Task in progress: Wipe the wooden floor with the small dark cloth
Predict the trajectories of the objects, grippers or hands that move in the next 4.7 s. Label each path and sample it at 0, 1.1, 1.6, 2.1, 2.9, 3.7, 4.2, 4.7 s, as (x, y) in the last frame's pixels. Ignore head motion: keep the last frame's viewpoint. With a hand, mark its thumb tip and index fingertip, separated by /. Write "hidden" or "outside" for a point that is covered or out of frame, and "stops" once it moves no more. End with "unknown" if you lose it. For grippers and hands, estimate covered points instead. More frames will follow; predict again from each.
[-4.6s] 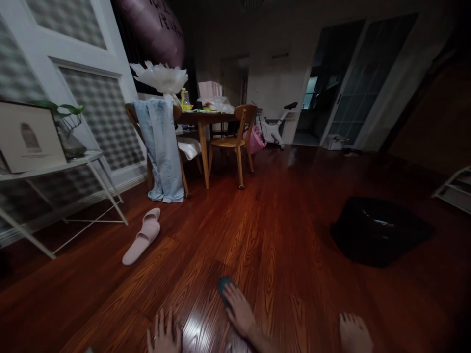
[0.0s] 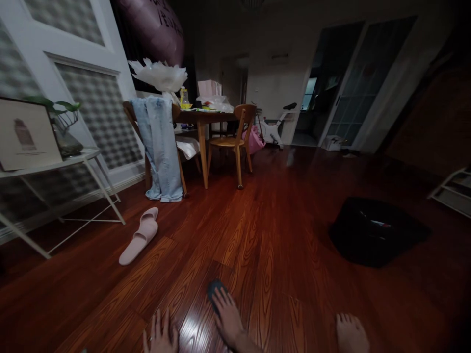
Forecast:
small dark teal cloth: (216, 293) (237, 277) (233, 280) (229, 282) hidden hidden (235, 280) (238, 293)
right hand: (216, 313)/(211, 296) (233, 296)/(229, 280) unknown

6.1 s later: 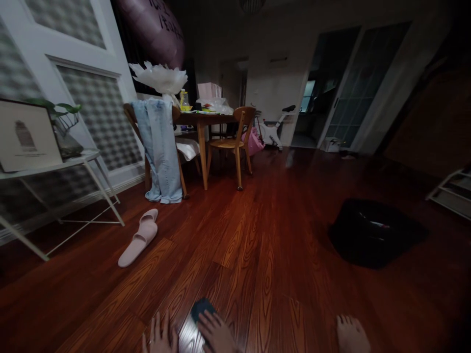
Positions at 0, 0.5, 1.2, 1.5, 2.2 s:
small dark teal cloth: (203, 312) (253, 282) (218, 294) (247, 284) (210, 305)
right hand: (228, 325)/(220, 305) (243, 298)/(242, 283) (226, 313)/(218, 294) (238, 302)/(237, 285) (215, 324)/(208, 305)

